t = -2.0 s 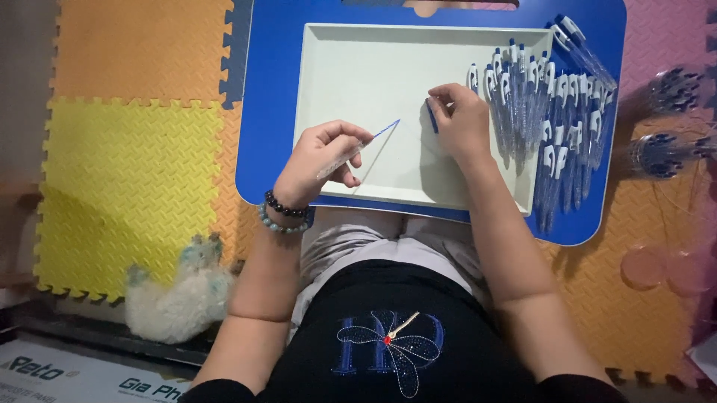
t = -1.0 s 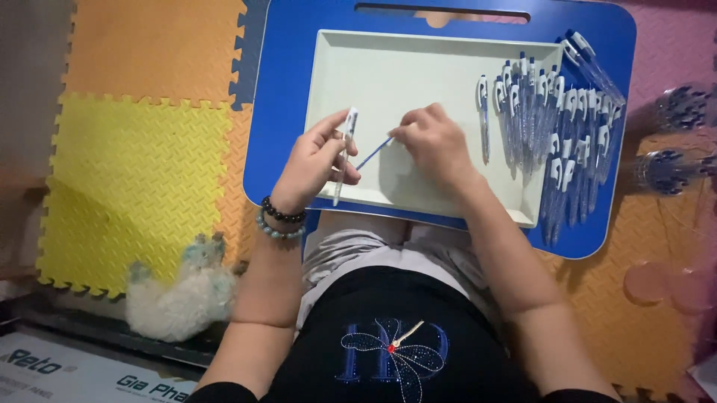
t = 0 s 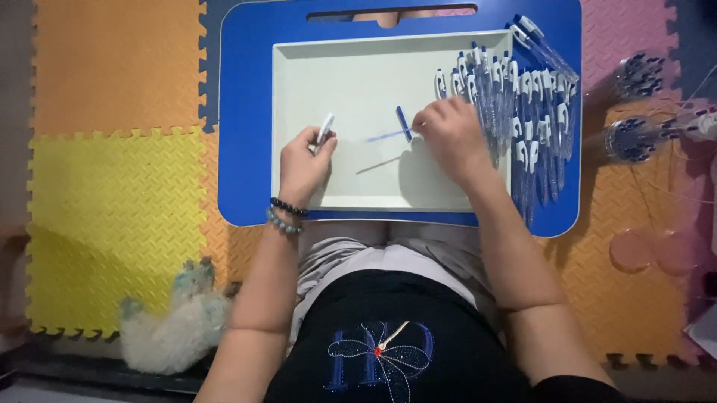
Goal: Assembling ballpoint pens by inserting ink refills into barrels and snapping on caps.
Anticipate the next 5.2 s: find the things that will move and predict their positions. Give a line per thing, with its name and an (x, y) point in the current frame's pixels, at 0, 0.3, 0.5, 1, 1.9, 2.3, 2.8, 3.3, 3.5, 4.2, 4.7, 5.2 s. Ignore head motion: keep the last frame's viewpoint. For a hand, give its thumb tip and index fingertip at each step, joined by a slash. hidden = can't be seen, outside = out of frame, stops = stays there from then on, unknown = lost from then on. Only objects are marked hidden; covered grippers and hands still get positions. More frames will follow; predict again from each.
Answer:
clear pen barrel with white clip: (322, 135) (309, 118) (331, 125) (330, 128) (317, 136) (298, 127) (294, 123) (288, 118) (282, 131) stops
thin blue ink refill: (390, 135) (372, 147) (374, 141) (357, 108) (334, 114) (334, 114) (329, 141) (356, 141) (367, 140) (409, 139) (417, 90) (407, 121)
short dark blue pen plunger: (403, 123) (403, 123) (403, 123) (403, 123) (403, 123) (403, 123) (382, 123) (361, 124) (343, 121) (324, 121) stops
clear pen barrel with white clip: (441, 88) (441, 88) (441, 88) (441, 88) (442, 99) (445, 101) (450, 109) (448, 94) (431, 97) (378, 133) (367, 128) (372, 131)
left hand: (333, 142)/(332, 137) (317, 117)/(307, 108) (335, 134)/(340, 123) (350, 135)/(343, 127) (350, 137)/(341, 116) (323, 128)/(314, 110) (315, 129)/(304, 109) (370, 131)/(362, 115) (346, 116)/(343, 101) (379, 131)/(370, 101) (368, 131)/(354, 98) (375, 137)/(369, 107)
right hand: (414, 123)/(419, 124) (388, 135)/(391, 136) (428, 116)/(429, 101) (449, 112)/(450, 98) (455, 107)/(453, 97) (453, 111)/(453, 98) (339, 125)/(345, 129) (451, 109)/(459, 101) (436, 113)/(437, 105) (418, 115)/(403, 101) (417, 95)/(408, 95) (388, 117)/(392, 115)

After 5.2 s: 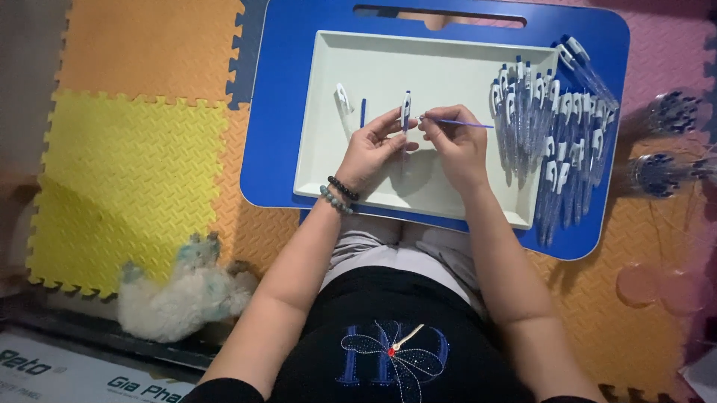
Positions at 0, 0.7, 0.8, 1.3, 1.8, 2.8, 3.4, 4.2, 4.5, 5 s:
thin blue ink refill: (457, 122) (447, 137) (448, 137) (450, 135) (453, 133) (464, 129) (444, 140) (440, 140) (440, 142) (446, 145)
right hand: (424, 119)/(428, 117) (412, 133)/(420, 129) (412, 133)/(420, 129) (417, 130)/(424, 125) (420, 126)/(429, 125) (428, 123)/(435, 123) (409, 135)/(417, 132) (409, 133)/(418, 132) (408, 136)/(417, 135) (408, 137)/(421, 138)

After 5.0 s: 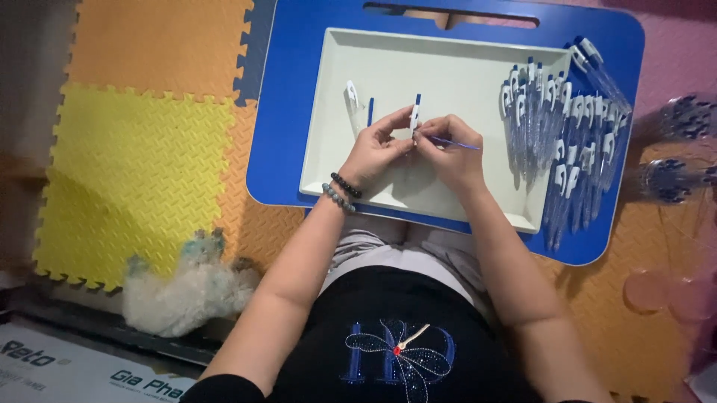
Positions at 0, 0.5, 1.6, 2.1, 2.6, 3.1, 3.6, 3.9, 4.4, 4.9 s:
thin blue ink refill: (451, 142) (472, 124) (488, 123) (471, 125) (470, 121) (467, 121) (435, 128) (434, 123) (463, 116) (529, 104)
clear pen barrel with white clip: (413, 133) (414, 147) (408, 148) (381, 142) (365, 168) (361, 175) (383, 141) (395, 143) (376, 113) (356, 100)
short dark blue pen plunger: (418, 100) (436, 112) (453, 123) (419, 131) stops
thin blue ink refill: hidden hidden hidden hidden (395, 126) (401, 128) (401, 128) (430, 117) (426, 130) (427, 114)
left hand: (412, 142)/(410, 108) (413, 150)/(419, 125) (407, 144)/(414, 111) (385, 127)/(386, 115) (371, 148)/(366, 123) (366, 172)/(362, 152) (390, 153)/(379, 155) (402, 151)/(391, 153) (379, 127)/(373, 96) (423, 139)/(430, 132)
right hand: (412, 135)/(426, 136) (437, 112)/(438, 124) (459, 103)/(459, 107) (437, 119)/(441, 113) (437, 117)/(443, 113) (443, 112)/(446, 113) (422, 136)/(422, 134) (415, 124)/(416, 128) (442, 130)/(455, 126) (518, 120)/(533, 115)

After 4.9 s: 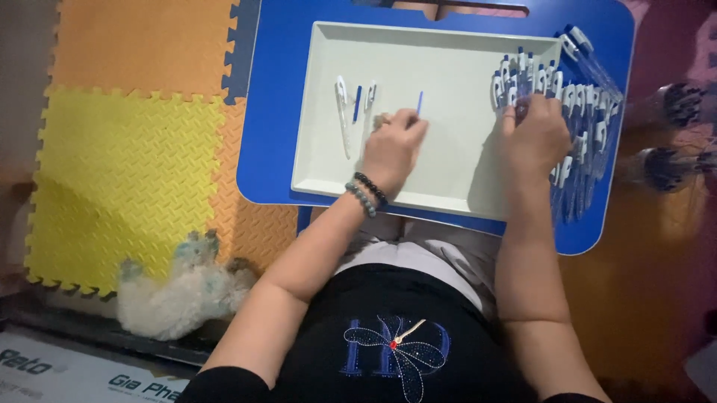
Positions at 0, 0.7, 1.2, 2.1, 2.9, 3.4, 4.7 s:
thin blue ink refill: (522, 95) (511, 93) (457, 107) (453, 119) (449, 125) (449, 127) (477, 120)
thin blue ink refill: (419, 109) (374, 77) (367, 92) stops
clear pen barrel with white clip: hidden (490, 105) (412, 124) (411, 128) (413, 129) (414, 129) (414, 151)
short dark blue pen plunger: hidden hidden hidden hidden hidden (415, 92) (437, 121)
left hand: (416, 133)/(422, 126) (365, 93)/(373, 84) (414, 132)/(411, 100) (412, 139)/(408, 103) (416, 139)/(406, 103) (418, 140)/(408, 102) (414, 159)/(423, 129)
right hand: (511, 112)/(526, 106) (493, 106)/(496, 107) (451, 99)/(430, 103) (419, 123)/(434, 119) (417, 124)/(434, 121) (418, 123)/(434, 122) (439, 108)/(444, 120)

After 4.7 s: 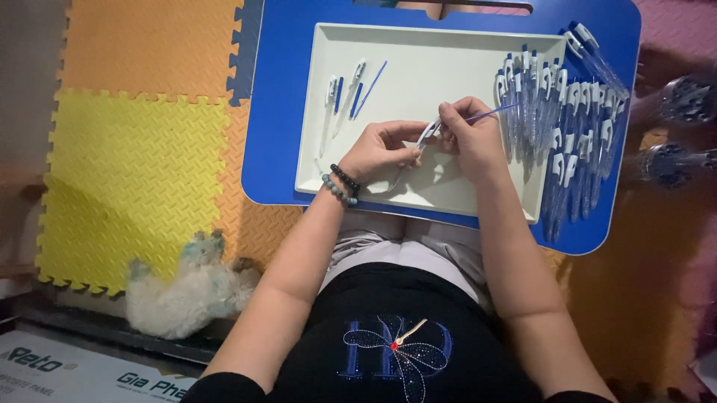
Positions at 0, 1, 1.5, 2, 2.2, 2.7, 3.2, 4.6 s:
thin blue ink refill: (482, 115) (482, 115) (489, 120) (501, 115) (470, 122) (475, 122) (477, 122) (452, 83)
clear pen barrel with white clip: (417, 148) (419, 145) (418, 148) (410, 149) (408, 143) (385, 129) (384, 150) (391, 125)
short dark blue pen plunger: (440, 116) (441, 113) (443, 113) (455, 113) (435, 126) (365, 107) stops
thin blue ink refill: hidden hidden hidden hidden hidden (405, 103) (410, 112) (437, 89)
left hand: (418, 156)/(426, 125) (416, 154)/(424, 123) (413, 154)/(424, 123) (407, 150)/(420, 104) (402, 142)/(416, 98) (385, 111)/(395, 100) (380, 136)/(386, 123) (388, 137)/(379, 145)
right hand: (443, 104)/(448, 116) (447, 103)/(445, 112) (450, 102)/(442, 106) (470, 89)/(464, 93) (436, 105)/(441, 107) (440, 103)/(444, 101) (445, 101)/(445, 104) (432, 100)/(438, 108)

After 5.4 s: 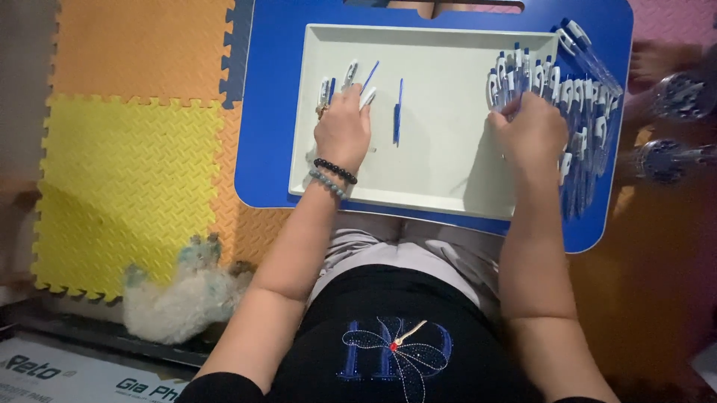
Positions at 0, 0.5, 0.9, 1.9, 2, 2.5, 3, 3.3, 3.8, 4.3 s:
thin blue ink refill: (521, 92) (511, 94) (469, 114) (453, 116) (455, 117) (449, 122) (467, 113) (464, 104) (466, 106) (473, 99)
clear pen barrel with white clip: (363, 105) (354, 119) stops
thin blue ink refill: (400, 109) (399, 98) (376, 96) stops
clear pen barrel with white clip: (496, 101) (491, 105) (423, 109) (414, 129) (414, 130) (413, 130) (417, 135) (415, 155) stops
left hand: (364, 109)/(359, 88) (385, 119)/(391, 115) (419, 121)/(416, 105) (413, 136)/(408, 103) (413, 136)/(407, 101) (416, 137)/(408, 103) (417, 145)/(414, 110) (416, 156)/(422, 127) stops
right hand: (499, 118)/(509, 116) (497, 121)/(503, 119) (433, 130)/(438, 125) (415, 121)/(427, 120) (418, 119)/(428, 119) (419, 119)/(430, 121) (432, 119)/(440, 106) (436, 106)/(438, 119) (439, 109)/(435, 117) (450, 105)/(436, 107)

